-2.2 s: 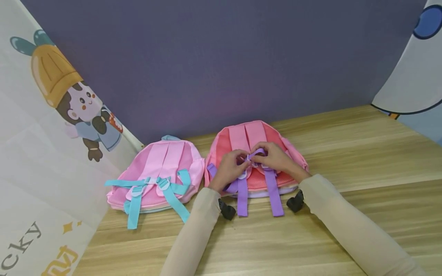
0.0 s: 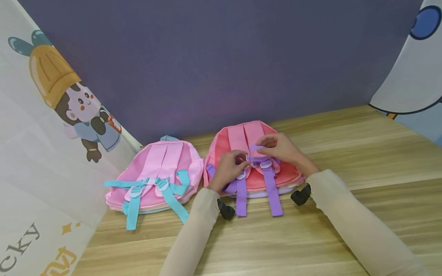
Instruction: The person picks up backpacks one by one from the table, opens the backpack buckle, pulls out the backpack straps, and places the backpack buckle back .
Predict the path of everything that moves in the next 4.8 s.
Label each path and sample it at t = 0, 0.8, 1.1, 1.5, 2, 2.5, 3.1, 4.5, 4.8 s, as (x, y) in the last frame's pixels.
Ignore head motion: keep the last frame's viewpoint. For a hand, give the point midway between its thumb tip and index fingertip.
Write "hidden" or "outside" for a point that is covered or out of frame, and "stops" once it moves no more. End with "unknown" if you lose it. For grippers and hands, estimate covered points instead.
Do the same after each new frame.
right hand: (260, 148) (268, 143) (273, 143) (279, 145) (285, 148) (280, 159) (258, 158) (251, 164) (254, 163)

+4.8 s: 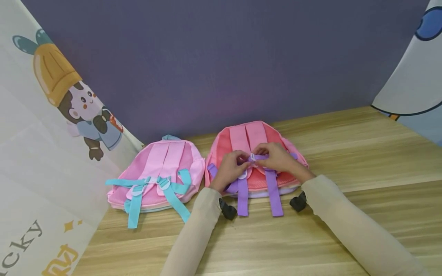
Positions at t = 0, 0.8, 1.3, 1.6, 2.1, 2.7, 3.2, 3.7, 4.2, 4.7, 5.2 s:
right hand: (257, 159) (259, 157) (260, 156) (261, 156) (264, 155) (268, 155) (270, 154) (274, 153) (278, 151) (282, 150) (288, 150)

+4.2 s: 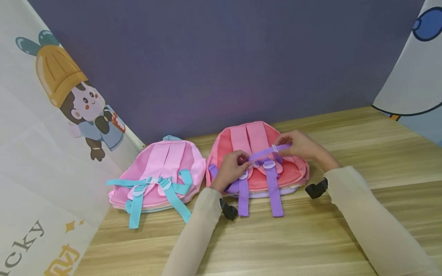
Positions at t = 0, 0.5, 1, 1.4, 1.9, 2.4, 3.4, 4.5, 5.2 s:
left hand: (253, 161) (253, 162) (253, 161) (253, 162) (253, 162) (253, 162) (251, 161) (237, 152) (211, 154)
right hand: (279, 151) (283, 150) (289, 149) (292, 149) (295, 150) (297, 152) (293, 154) (285, 148) (259, 150)

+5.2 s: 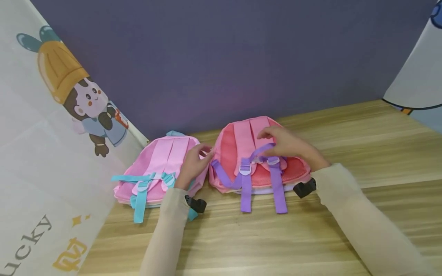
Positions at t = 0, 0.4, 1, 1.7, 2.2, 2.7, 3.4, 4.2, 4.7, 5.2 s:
coral backpack with purple straps: (259, 155) (259, 155) (259, 155) (259, 155) (259, 155) (259, 155) (259, 154) (286, 155) (281, 155) (273, 156)
pink backpack with teal straps: (165, 171) (165, 171) (165, 171) (166, 170) (167, 170) (168, 171) (167, 171) (186, 171) (184, 171) (181, 172)
left hand: (214, 151) (207, 153) (186, 155) (154, 161) (142, 172) (143, 173) (139, 171) (157, 172) stops
right hand: (263, 147) (251, 152) (223, 162) (201, 178) (198, 184) (200, 183) (197, 182) (224, 183) stops

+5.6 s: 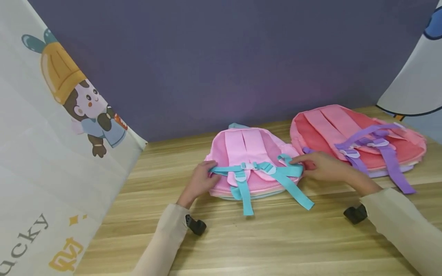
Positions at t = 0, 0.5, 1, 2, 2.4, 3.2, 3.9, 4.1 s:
left hand: (220, 171) (219, 168) (227, 161) (246, 162) (246, 163) stops
right hand: (299, 170) (301, 165) (279, 152) (251, 166) stops

